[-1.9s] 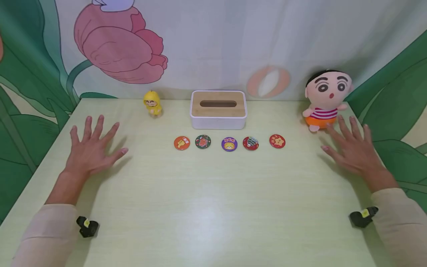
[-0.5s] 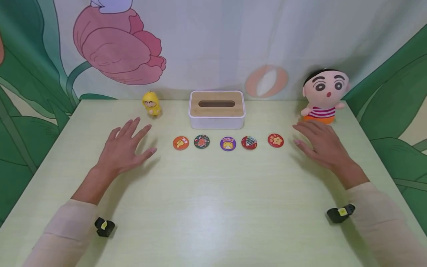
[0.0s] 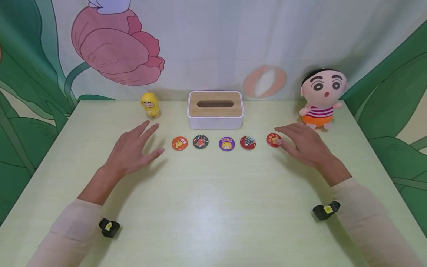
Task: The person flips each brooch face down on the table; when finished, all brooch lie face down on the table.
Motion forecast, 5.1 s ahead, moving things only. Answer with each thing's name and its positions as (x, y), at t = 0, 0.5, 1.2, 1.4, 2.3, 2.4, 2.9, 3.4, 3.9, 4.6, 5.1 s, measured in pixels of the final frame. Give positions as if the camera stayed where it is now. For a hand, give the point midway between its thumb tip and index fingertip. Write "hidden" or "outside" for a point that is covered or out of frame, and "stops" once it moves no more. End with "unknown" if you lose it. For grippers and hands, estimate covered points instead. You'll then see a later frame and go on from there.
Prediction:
left hand: (164, 137) (173, 139) (177, 141) (177, 141) (176, 141) (177, 142) (177, 143) stops
right hand: (271, 137) (253, 138) (225, 139) (216, 139) (193, 140) (191, 139) (187, 142) stops

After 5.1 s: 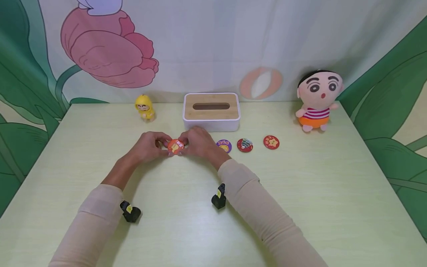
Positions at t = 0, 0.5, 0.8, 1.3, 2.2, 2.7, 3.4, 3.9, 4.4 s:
right hand: (182, 147) (182, 144) (183, 143) (183, 142) (181, 145) (179, 148) (180, 147) (180, 145) (191, 139)

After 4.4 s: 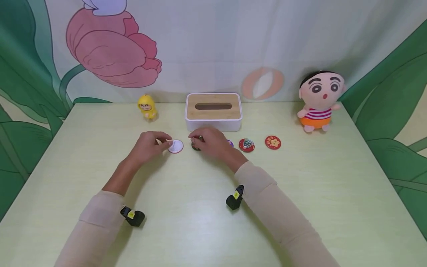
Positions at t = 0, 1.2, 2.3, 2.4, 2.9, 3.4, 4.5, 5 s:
left hand: (175, 142) (198, 145) (198, 144) (198, 145) (197, 145) (197, 143) (198, 141) (199, 140)
right hand: (193, 139) (204, 144) (205, 145) (205, 145) (205, 144) stops

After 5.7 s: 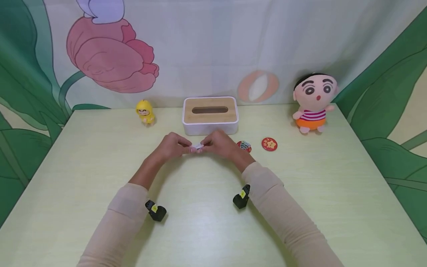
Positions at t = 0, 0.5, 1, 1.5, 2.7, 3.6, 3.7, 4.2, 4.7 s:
left hand: (195, 147) (196, 148) (196, 148) (194, 148) (196, 147) (218, 148) stops
right hand: (200, 148) (202, 150) (202, 148) (202, 148) (207, 140) (225, 146) stops

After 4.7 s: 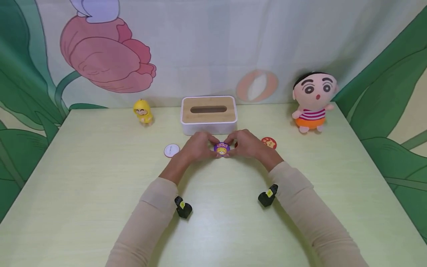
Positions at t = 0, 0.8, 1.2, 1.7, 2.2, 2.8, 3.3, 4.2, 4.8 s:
left hand: (220, 149) (219, 148) (218, 147) (218, 145) (217, 142) (216, 140) (217, 142) (219, 147) (219, 147)
right hand: (224, 149) (224, 149) (224, 148) (224, 146) (225, 144) (226, 140) (226, 141) (224, 146) (224, 147)

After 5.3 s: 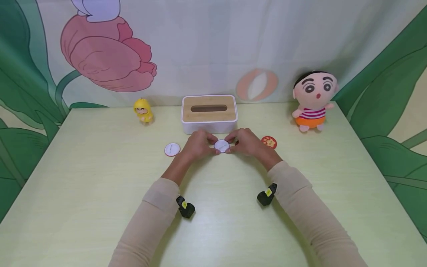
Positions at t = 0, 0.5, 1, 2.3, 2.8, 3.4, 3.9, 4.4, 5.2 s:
left hand: (218, 146) (219, 146) (219, 144) (238, 144) (239, 147) (239, 147) (238, 146) (238, 145) (237, 141)
right hand: (224, 146) (225, 146) (226, 145) (244, 144) (244, 146) (244, 146) (244, 145) stops

